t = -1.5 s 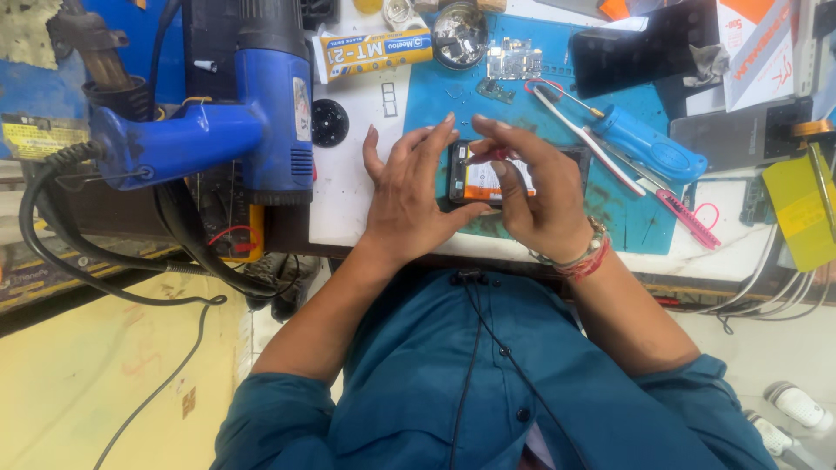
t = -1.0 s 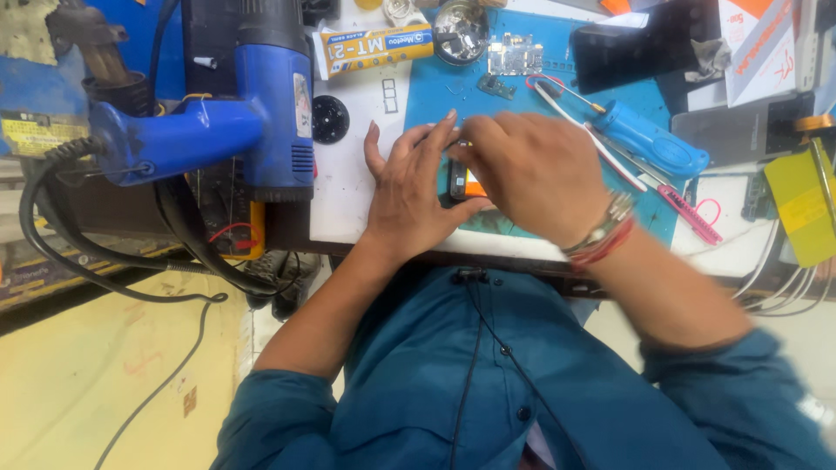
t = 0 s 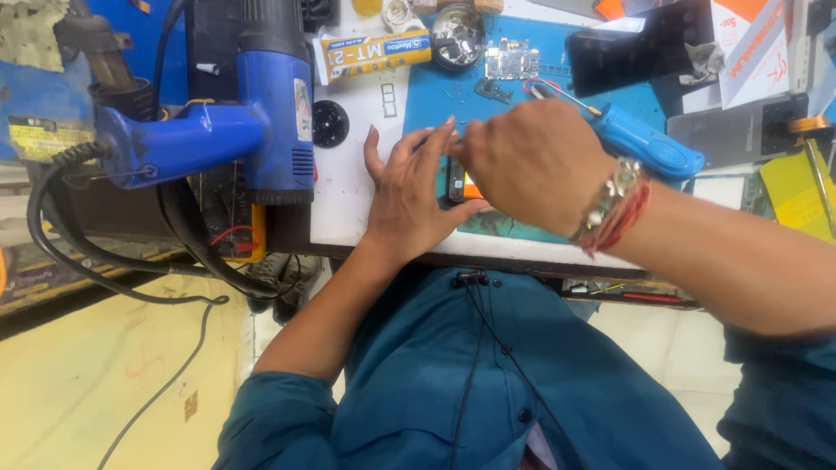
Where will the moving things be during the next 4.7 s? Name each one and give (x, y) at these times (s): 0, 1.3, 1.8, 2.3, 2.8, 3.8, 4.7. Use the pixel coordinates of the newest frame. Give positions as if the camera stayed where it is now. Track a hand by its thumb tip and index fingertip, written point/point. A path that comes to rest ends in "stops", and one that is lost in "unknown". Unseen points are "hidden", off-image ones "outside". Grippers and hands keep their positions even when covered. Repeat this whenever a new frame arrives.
red precision screwdriver: hidden (497, 139) (518, 139) (510, 154) (482, 179) (467, 191) hidden
left hand: (486, 210)/(447, 121) (473, 195)/(443, 122) (462, 176)/(458, 168) (460, 178)/(457, 167) (483, 212)/(452, 121) (477, 207)/(453, 121) (471, 204)/(453, 121)
right hand: (473, 169)/(480, 146) (478, 146)/(484, 125) (512, 124)/(523, 105) (498, 159)/(519, 121) (487, 188)/(486, 158) (479, 198)/(462, 176) (474, 200)/(486, 194)

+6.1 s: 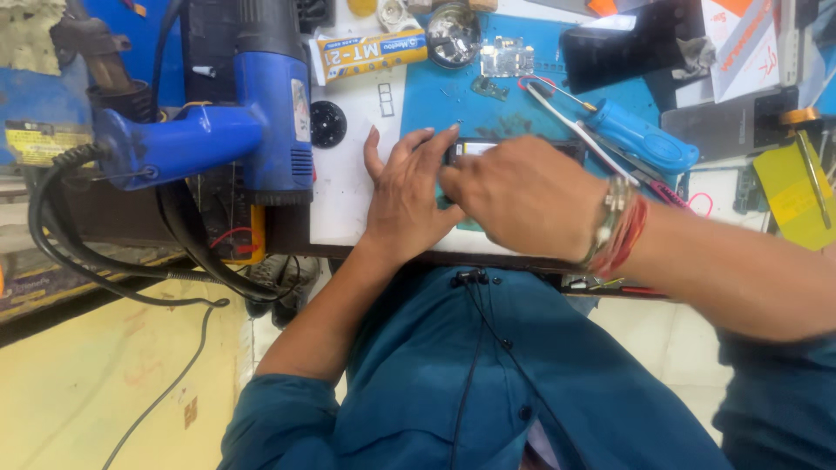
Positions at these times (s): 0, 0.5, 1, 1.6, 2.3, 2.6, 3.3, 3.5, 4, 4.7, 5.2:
red precision screwdriver: hidden hidden (544, 111) (528, 110) (520, 156) (520, 155) (502, 165) (497, 167) (493, 175) hidden hidden
left hand: (466, 203)/(454, 128) (480, 205)/(456, 129) (489, 206)/(453, 120) (505, 221)/(453, 116) (461, 172)/(459, 162) (462, 173)/(459, 163) (459, 175)/(457, 167) (460, 177)/(459, 168) (490, 215)/(457, 117) (480, 210)/(456, 118) (476, 210)/(457, 119)
right hand: (475, 200)/(475, 192) (471, 176)/(490, 162) (533, 107)/(569, 75) (520, 106)/(552, 75) (522, 161)/(554, 140) (522, 163)/(552, 138) (502, 171)/(521, 144) (498, 173)/(512, 144) (504, 177)/(500, 149) (483, 200)/(494, 190) (486, 200)/(492, 194)

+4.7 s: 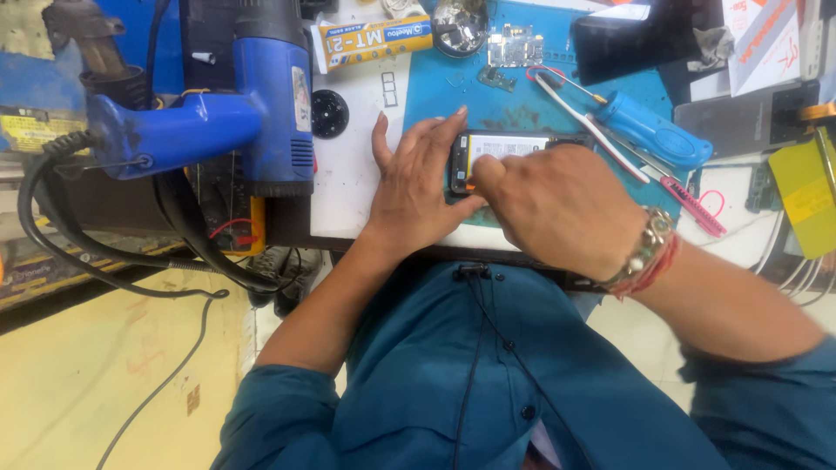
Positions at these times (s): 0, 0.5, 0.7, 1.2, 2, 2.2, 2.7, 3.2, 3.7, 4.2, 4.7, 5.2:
red precision screwdriver: hidden hidden hidden hidden (566, 93) (538, 97) (535, 86) (543, 105) (529, 141) (519, 167) (531, 161) (530, 161)
left hand: (483, 205)/(460, 110) (479, 205)/(461, 111) (482, 204)/(460, 110) (481, 204)/(458, 111) (494, 208)/(446, 107) (498, 199)/(445, 104) (502, 201)/(455, 107) (466, 168)/(451, 133) (466, 171)/(462, 161) (466, 176)/(460, 169) stops
right hand: (486, 195)/(498, 185) (490, 195)/(496, 189) (493, 195)/(499, 183) (487, 192)/(495, 182) (549, 85)/(573, 62) (523, 86)/(553, 52) (518, 77)/(548, 42) (544, 95)/(571, 57) (534, 144)/(560, 109) (513, 171)/(541, 127) (523, 164)/(556, 117) (522, 161)/(555, 112)

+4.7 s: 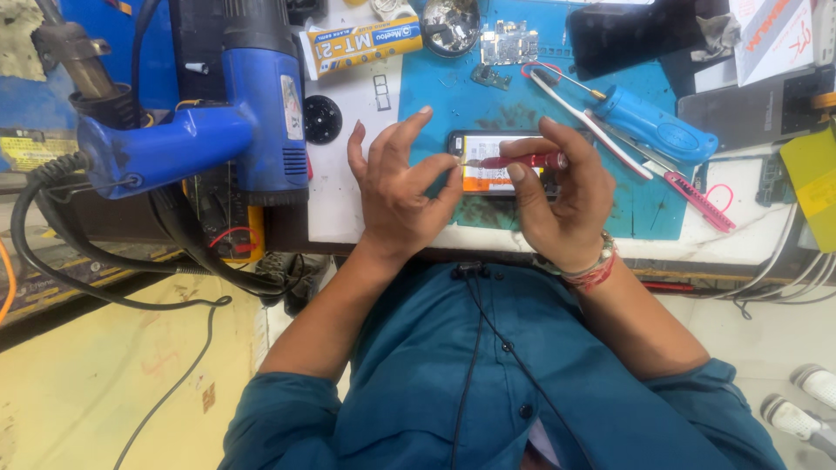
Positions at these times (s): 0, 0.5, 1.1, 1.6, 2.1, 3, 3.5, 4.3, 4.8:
red precision screwdriver: (519, 161) (518, 160) (529, 154) (599, 142) (582, 154) hidden hidden (712, 211) (664, 197)
left hand: (458, 174)/(452, 168) (460, 176)/(454, 169) (477, 190)/(462, 151) (490, 201)/(464, 122) (489, 202)/(465, 124) (487, 198)/(463, 122) (489, 196)/(466, 123) (518, 188)/(518, 125) (517, 155)/(522, 142)
right hand: (511, 164)/(541, 115) (511, 160)/(541, 110) (539, 159)/(576, 109) (606, 146)/(631, 114) (580, 155)/(593, 136) (576, 157)/(615, 157) (563, 154)/(599, 154) (722, 195)/(730, 196) (641, 195)/(644, 181)

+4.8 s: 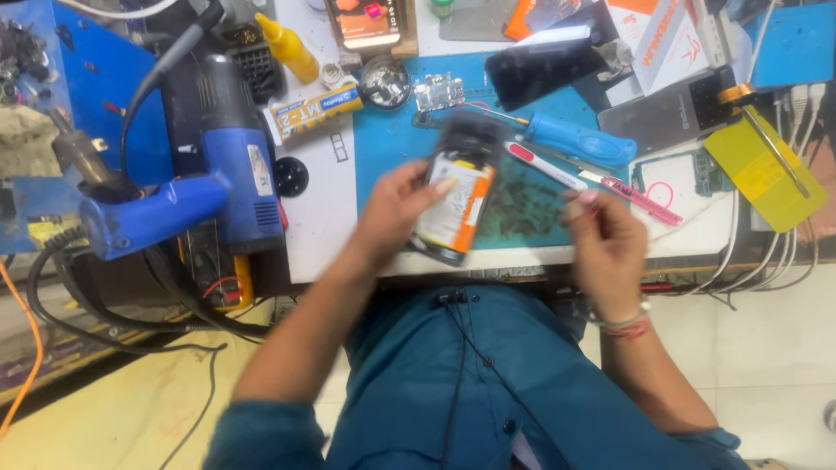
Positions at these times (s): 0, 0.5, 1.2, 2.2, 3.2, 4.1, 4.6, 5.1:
red precision screwdriver: (588, 202) (493, 232) (480, 146) (446, 159) (417, 152) hidden hidden hidden
left hand: (453, 186)/(460, 175) (457, 216)/(459, 203) (441, 229)/(408, 164) (412, 186)/(402, 175) (452, 219)/(382, 134) (452, 222)/(391, 136) stops
right hand: (567, 203)/(569, 191) (487, 234)/(479, 209) (469, 155)/(467, 133) (458, 164)/(471, 138) (417, 145)/(402, 111) (411, 151)/(442, 142) (410, 154)/(440, 143) (409, 145)/(438, 137)

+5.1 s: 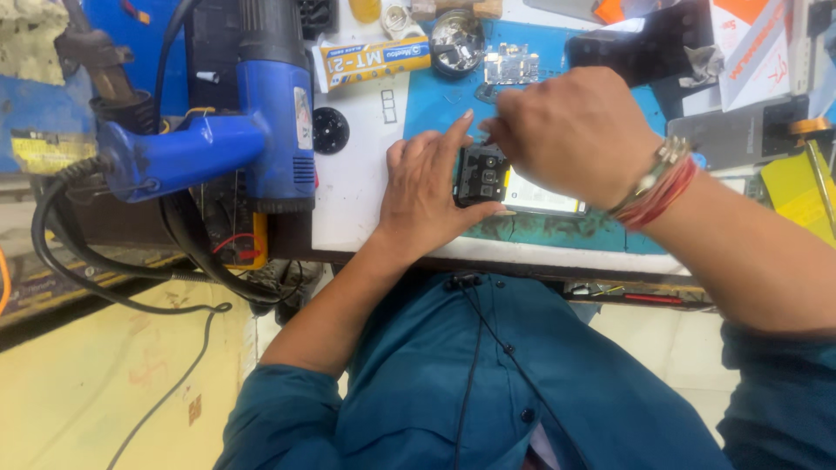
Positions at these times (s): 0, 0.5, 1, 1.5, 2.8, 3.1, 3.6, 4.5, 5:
red precision screwdriver: hidden (520, 101) (528, 121) (523, 145) hidden hidden hidden (540, 105) (509, 119)
left hand: (501, 218)/(463, 116) (491, 183)/(442, 104) (485, 175)/(451, 118) (469, 172)/(465, 162) (502, 217)/(483, 125) (501, 218)/(479, 125) (504, 218)/(481, 128) (504, 216)/(463, 121) (472, 167)/(446, 118)
right hand: (491, 130)/(525, 128) (512, 94)/(534, 65) (520, 114)/(544, 80) (514, 131)/(541, 87) (503, 143)/(526, 140) (504, 148)/(540, 144) (509, 143)/(544, 142) (512, 116)/(525, 112) (501, 117)/(513, 91)

